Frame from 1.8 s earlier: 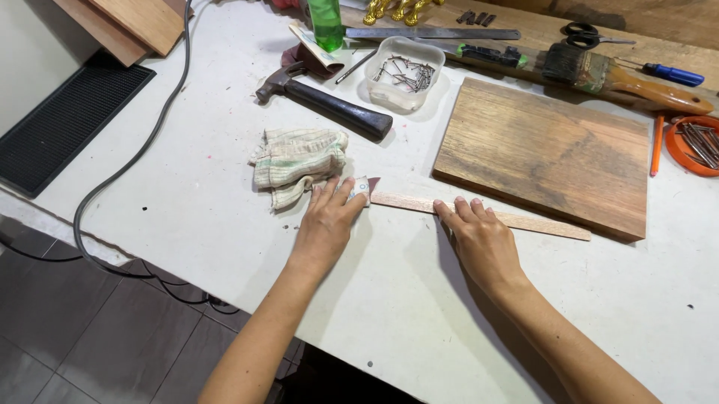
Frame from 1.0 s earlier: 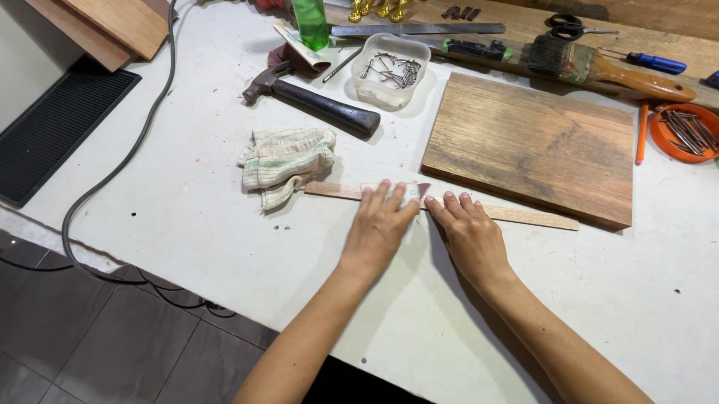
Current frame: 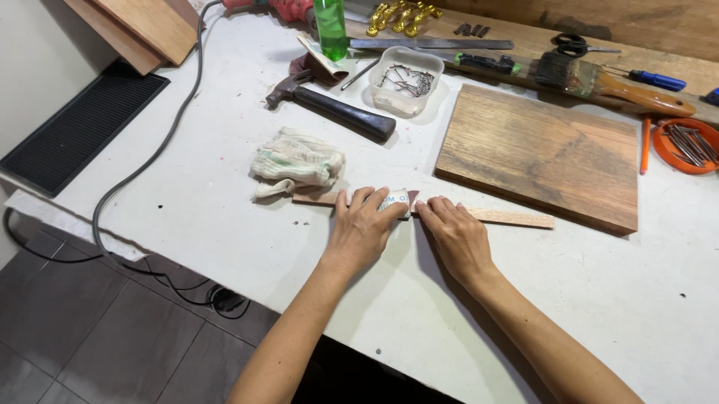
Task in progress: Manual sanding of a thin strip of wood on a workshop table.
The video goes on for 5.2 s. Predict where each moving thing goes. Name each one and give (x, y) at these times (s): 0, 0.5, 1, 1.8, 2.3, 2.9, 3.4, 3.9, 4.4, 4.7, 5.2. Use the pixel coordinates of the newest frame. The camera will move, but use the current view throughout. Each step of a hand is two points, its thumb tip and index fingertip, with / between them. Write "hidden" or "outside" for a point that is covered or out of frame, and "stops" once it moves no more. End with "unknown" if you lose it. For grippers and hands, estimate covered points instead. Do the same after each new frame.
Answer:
thin wooden strip: (422, 211) (313, 202) (294, 197) (295, 195) (300, 196) (300, 201) stops
small folded piece of sandpaper: (390, 202) (288, 209) (268, 215) (323, 187) (325, 189) (319, 194) (322, 193) (335, 187) (356, 183) (381, 172) (392, 171)
white rag with green stripes: (297, 162) (279, 164) (271, 162) (287, 155) (290, 157) (284, 157) stops
left hand: (392, 217)/(403, 208) (294, 221)/(302, 207) (272, 222)/(262, 199) (261, 212)/(263, 203) (281, 207)/(283, 197) (283, 209)/(281, 203) (282, 207)/(285, 201) (289, 208)/(293, 197) (291, 209)/(294, 200) stops
right hand: (433, 218)/(420, 201) (331, 211)/(317, 196) (278, 229)/(267, 188) (307, 214)/(311, 180) (305, 218)/(311, 186) (304, 222)/(306, 185) (307, 221)/(312, 186) (314, 216)/(320, 179) (338, 207)/(341, 175) (364, 193)/(367, 164) (376, 191)/(383, 164)

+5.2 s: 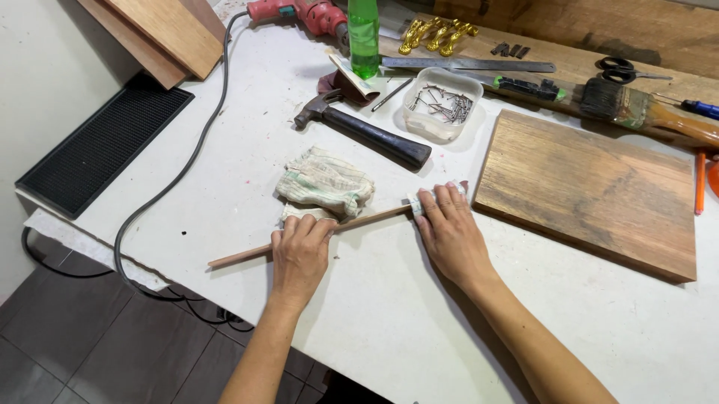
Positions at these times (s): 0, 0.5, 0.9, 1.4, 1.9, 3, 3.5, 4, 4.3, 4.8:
small folded piece of sandpaper: (436, 199) (410, 208) (395, 211) (387, 210) (403, 209) (413, 207) (416, 205) (366, 227) (371, 222) (325, 232)
white rag with green stripes: (324, 184) (324, 184) (324, 184) (324, 184) (324, 184) (324, 184) (324, 184) (324, 184) (318, 185) (301, 185)
left hand: (331, 235)/(333, 225) (331, 242)/(338, 226) (325, 240)/(335, 227) (326, 238)/(335, 226) (325, 237)/(332, 222) (330, 233)/(338, 229) (333, 234)/(339, 232) (340, 233)/(350, 223) (366, 245)/(356, 217) (330, 245)/(321, 226)
right hand: (418, 218)/(425, 190) (387, 232)/(395, 202) (374, 239)/(379, 208) (369, 235)/(372, 207) (382, 232)/(386, 204) (393, 230)/(397, 202) (398, 230)/(400, 201) (374, 251)/(365, 204) (403, 222)/(384, 191) (397, 218)/(380, 205)

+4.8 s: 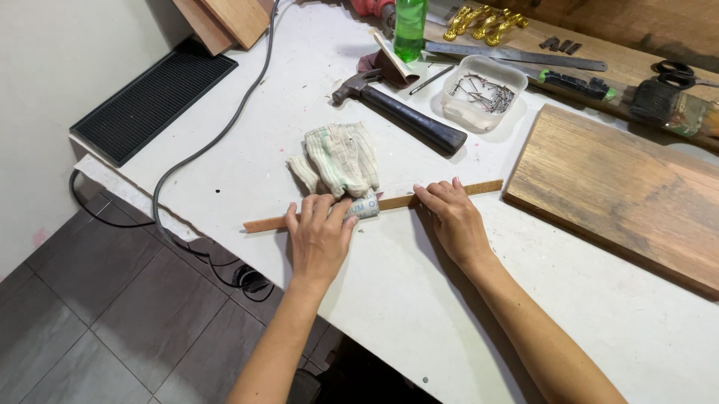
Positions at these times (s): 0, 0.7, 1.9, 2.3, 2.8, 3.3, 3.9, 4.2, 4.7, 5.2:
thin wooden strip: (375, 205) (374, 206) (374, 203) (376, 200) (374, 200) (375, 199) (373, 192) stops
small folded piece of sandpaper: (356, 209) (344, 209) (311, 213) (297, 213) (273, 216) (287, 215) (307, 205) (290, 199) stops
left hand: (360, 222)/(352, 202) (335, 211)/(343, 204) (302, 216)/(310, 207) (294, 216)/(301, 206) (272, 231)/(277, 209) (283, 228)/(286, 207) (305, 213)/(312, 192) (293, 214)/(298, 191) (292, 214)/(297, 195) (301, 213)/(304, 194)
right hand: (429, 203)/(413, 188) (424, 204)/(403, 191) (390, 207)/(363, 189) (390, 206)/(362, 189) (384, 206)/(360, 191) (380, 204)/(364, 187) (371, 200)/(365, 189) (384, 190)/(359, 177) stops

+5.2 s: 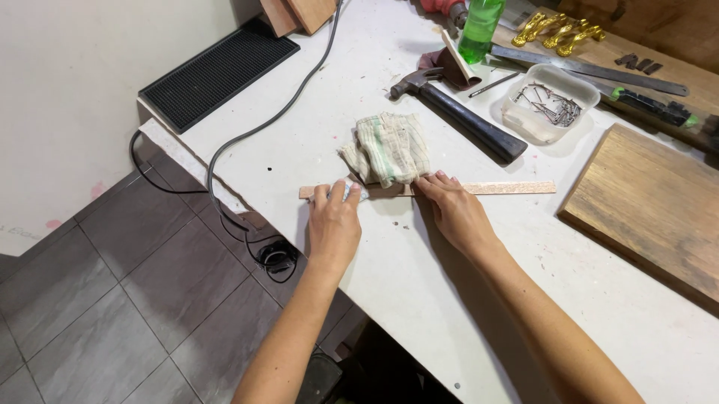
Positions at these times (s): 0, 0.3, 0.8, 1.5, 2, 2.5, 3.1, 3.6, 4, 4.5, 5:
small folded piece of sandpaper: (344, 192) (388, 194) (393, 196) (394, 197) (384, 197) (363, 192) (358, 191) (383, 194) (351, 190) (387, 190) (387, 191)
white rag with green stripes: (388, 148) (394, 146) (401, 150) (410, 147) (413, 149) stops
left hand: (350, 205)/(355, 187) (394, 205)/(399, 191) (407, 208)/(413, 194) (403, 211)/(406, 195) (389, 210)/(396, 189) (373, 207)/(376, 188) (368, 207)/(372, 191) (391, 206)/(395, 191) (354, 204)/(359, 187) (393, 202)/(398, 187) (395, 202)/(400, 186)
right hand: (434, 197)/(417, 178) (431, 192)/(431, 158) (431, 199)/(429, 183) (435, 203)/(424, 186) (436, 203)/(419, 190) (438, 205)/(417, 183) (442, 203)/(423, 186) (452, 202)/(436, 187) (453, 202)/(433, 187) (449, 200)/(432, 188) (438, 202)/(427, 192)

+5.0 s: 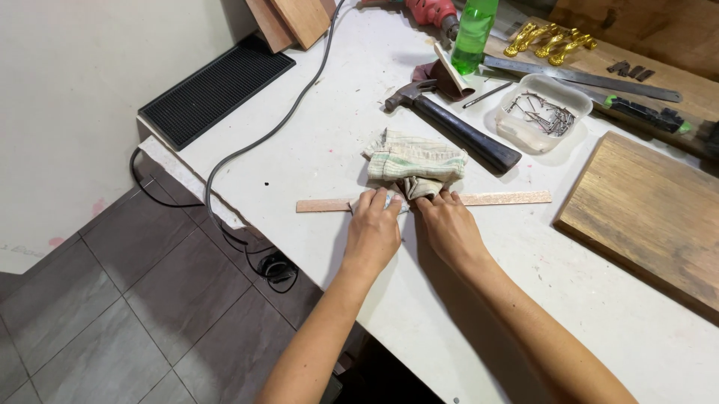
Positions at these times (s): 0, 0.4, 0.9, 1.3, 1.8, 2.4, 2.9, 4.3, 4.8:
thin wooden strip: (422, 202) (424, 203) (424, 204) (418, 203) (400, 220) (381, 207) (328, 169) (245, 104) (245, 103)
small folded piece of sandpaper: (384, 202) (317, 201) (349, 204) (353, 211) (373, 232) (349, 225) (293, 187) (221, 106) (227, 104)
left hand: (392, 213)/(397, 197) (321, 214)/(326, 200) (357, 219)/(359, 207) (352, 225)/(356, 194) (365, 239)/(378, 218) (346, 240)/(355, 210) (297, 199)/(302, 172) (224, 117)/(226, 100) (228, 115)/(228, 98)
right hand: (435, 212)/(424, 202) (435, 207)/(417, 196) (437, 207)/(417, 201) (429, 207)/(409, 196) (409, 229)/(396, 218) (390, 221)/(370, 206) (328, 174)/(315, 166) (256, 105)/(240, 96) (250, 103)/(237, 90)

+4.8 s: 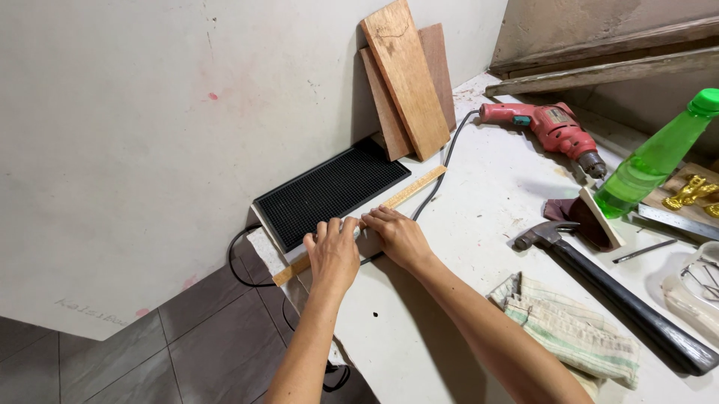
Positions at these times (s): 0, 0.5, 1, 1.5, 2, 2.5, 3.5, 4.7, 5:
small folded piece of sandpaper: (353, 231) (405, 249) (530, 309) outside outside outside hidden hidden hidden
left hand: (351, 243)/(356, 224) (399, 261)/(406, 239) (519, 318)/(538, 296) outside outside outside unknown
right hand: (375, 230)/(364, 215) (419, 254)/(413, 237) (545, 320)/(541, 291) outside outside outside unknown

